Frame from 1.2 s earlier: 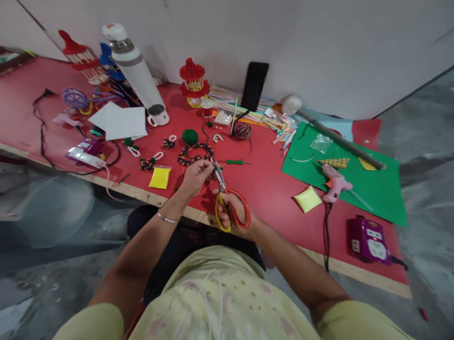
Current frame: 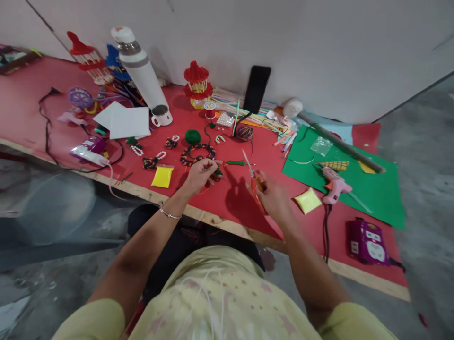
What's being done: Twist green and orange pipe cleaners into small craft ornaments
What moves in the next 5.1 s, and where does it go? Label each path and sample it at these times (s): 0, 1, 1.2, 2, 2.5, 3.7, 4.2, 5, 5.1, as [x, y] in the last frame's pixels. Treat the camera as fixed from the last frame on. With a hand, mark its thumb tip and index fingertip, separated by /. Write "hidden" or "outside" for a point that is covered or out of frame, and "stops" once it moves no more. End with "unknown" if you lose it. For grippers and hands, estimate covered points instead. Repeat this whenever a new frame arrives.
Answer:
scissors with red and yellow handles: [255, 181] [276, 177] stops
green yarn tassel with long strand: [216, 176] [224, 166] [222, 163] [225, 157] [222, 150] [208, 148] [204, 145] [227, 140] [231, 127]
left hand: [218, 166]/[216, 169] [219, 165]/[221, 165] [221, 161]/[219, 162] [228, 159]/[226, 161] [224, 149]/[218, 151] [215, 145]/[213, 148] [211, 143]/[209, 146] [227, 158]/[223, 152] [228, 158]/[228, 157]
right hand: [248, 185]/[251, 176] [222, 168]/[224, 167] [225, 163]/[223, 169] [226, 160]/[224, 166] [231, 167]/[226, 168] [263, 177]/[267, 170] [267, 178]/[270, 171] [222, 138]/[222, 140] [228, 125]/[227, 128]

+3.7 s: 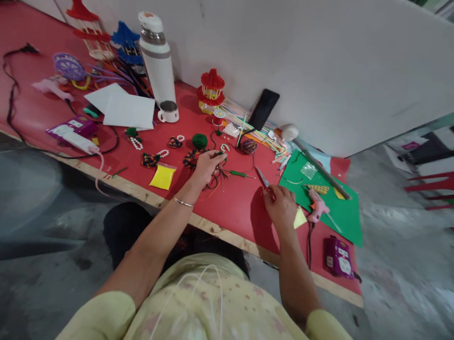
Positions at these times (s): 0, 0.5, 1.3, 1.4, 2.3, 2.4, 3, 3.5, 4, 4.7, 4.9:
green yarn tassel with long strand: [217, 155] [214, 152] [239, 151] [246, 140] [238, 152] [237, 153] [237, 153] [233, 164] [234, 194] stops
small green yarn tassel: [218, 133] [218, 133] [218, 133] [218, 133] [218, 133] [218, 133] [232, 128] [240, 154] [239, 158] [239, 155] [242, 152]
left hand: [228, 155]/[223, 157] [226, 152]/[221, 153] [237, 169]/[234, 162] [239, 169]/[237, 168] [239, 175]/[235, 172] [235, 164]/[231, 164] [234, 127]/[233, 127] [235, 159]/[230, 154] [236, 193]/[231, 189] unknown
right hand: [267, 191]/[269, 186] [269, 193]/[272, 187] [239, 150]/[236, 151] [248, 139]/[244, 141] [238, 151]/[237, 150] [237, 151]/[237, 149] [243, 148]/[239, 146] [239, 163]/[234, 162] [239, 195]/[240, 203] [237, 160]/[237, 162] [239, 154]/[236, 158]

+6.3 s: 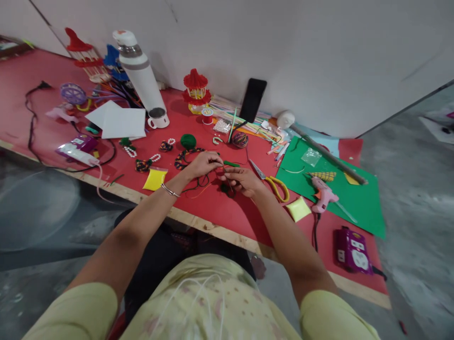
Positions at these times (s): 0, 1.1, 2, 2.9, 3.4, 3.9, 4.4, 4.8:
scissors with red and yellow handles: [271, 183] [261, 176] [270, 181] [236, 180] stops
left hand: [221, 165]/[224, 166] [214, 173]/[211, 175] [209, 166]/[210, 173] [210, 174]/[210, 174] [210, 175]/[211, 175] [208, 169]/[210, 168] [214, 166]/[215, 168] [212, 170]/[214, 175]
right hand: [226, 174]/[225, 171] [254, 184]/[253, 178] [260, 189]/[264, 171] [225, 174]/[224, 184] [221, 174]/[222, 183] unknown

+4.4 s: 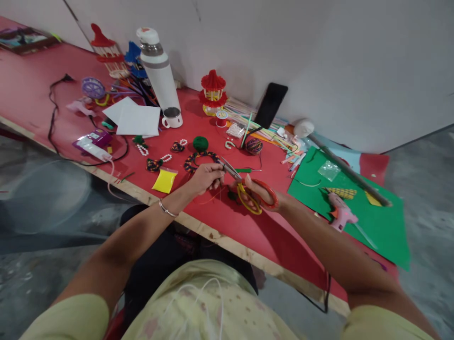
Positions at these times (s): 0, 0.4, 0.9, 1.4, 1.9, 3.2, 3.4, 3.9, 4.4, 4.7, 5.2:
scissors with red and yellow handles: [248, 189] [247, 191] [271, 181] [276, 186] stops
green yarn tassel with long strand: [232, 195] [232, 195] [232, 195] [231, 192] [237, 197] [232, 192] [230, 190] [245, 186] [241, 183] [239, 185] [243, 194]
thin orange strand: [209, 200] [209, 200] [212, 198] hidden hidden [237, 181] [239, 181] [238, 181] [233, 191] [236, 189] [243, 182]
left hand: [227, 173]/[227, 175] [223, 176]/[226, 182] [218, 165]/[211, 150] [234, 181]/[231, 172] [244, 198]/[240, 174] [233, 192]/[229, 191] [226, 187]/[225, 184] [232, 185]/[234, 186] [232, 181]/[234, 181] [234, 182]/[237, 179] [245, 194]/[244, 194]
right hand: [246, 175]/[232, 188] [246, 173]/[232, 189] [272, 189]/[277, 175] [236, 200]/[231, 193] [247, 191]/[241, 185] [254, 187]/[249, 183] [251, 189]/[246, 186] [248, 186]/[247, 179] [247, 187]/[250, 174] [247, 190]/[238, 188] [237, 198]/[236, 201]

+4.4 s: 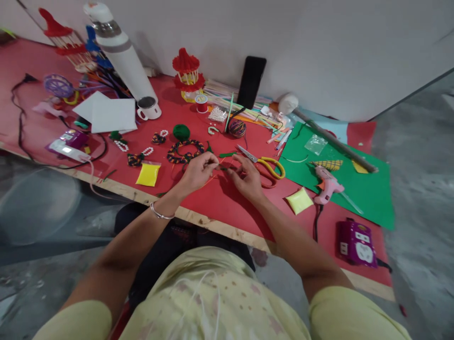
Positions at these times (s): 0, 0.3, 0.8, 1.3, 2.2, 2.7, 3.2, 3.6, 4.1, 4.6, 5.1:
green yarn tassel with long strand: [226, 167] [224, 170] [229, 178] [219, 172] [223, 171] stops
thin orange strand: [216, 176] [219, 173] [226, 166] stops
left hand: [214, 165]/[216, 166] [216, 167]/[219, 163] [227, 177]/[227, 177] [217, 173]/[220, 172] [221, 173]/[223, 175] [221, 173]/[223, 172] [222, 174]/[224, 175] [218, 170]/[219, 173] [216, 166]/[217, 170] [220, 172]/[221, 174] [226, 174]/[223, 179]
right hand: [230, 170]/[232, 157] [228, 173]/[221, 172] [222, 182]/[222, 185] [226, 176]/[221, 176] [232, 166]/[229, 175] [227, 170]/[227, 174] [225, 173]/[226, 175] [224, 176]/[225, 178] [223, 176]/[225, 180] [221, 174]/[222, 169] [226, 170]/[225, 172]

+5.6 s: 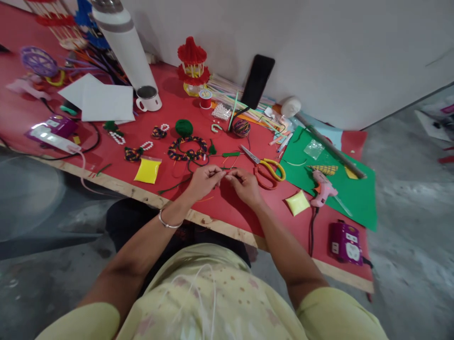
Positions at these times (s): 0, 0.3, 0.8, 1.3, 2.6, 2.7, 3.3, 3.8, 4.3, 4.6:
green yarn tassel with long strand: [225, 171] [208, 177] [209, 179] [212, 179] [220, 175] stops
thin orange strand: [228, 165] [219, 167] [223, 164] [225, 162] [210, 196] stops
left hand: [225, 171]/[221, 178] [211, 161]/[209, 167] [219, 163]/[216, 169] [224, 164]/[221, 171] [223, 170]/[219, 174] [222, 169]/[218, 173] [222, 168]/[218, 171] [222, 169]/[218, 173] [222, 170]/[222, 174] [223, 172]/[222, 175]
right hand: [227, 175]/[227, 179] [229, 168]/[226, 166] [229, 166]/[227, 169] [226, 169]/[224, 169] [224, 168]/[232, 171] [223, 169]/[231, 172] [223, 168]/[232, 172] [223, 166]/[233, 170] stops

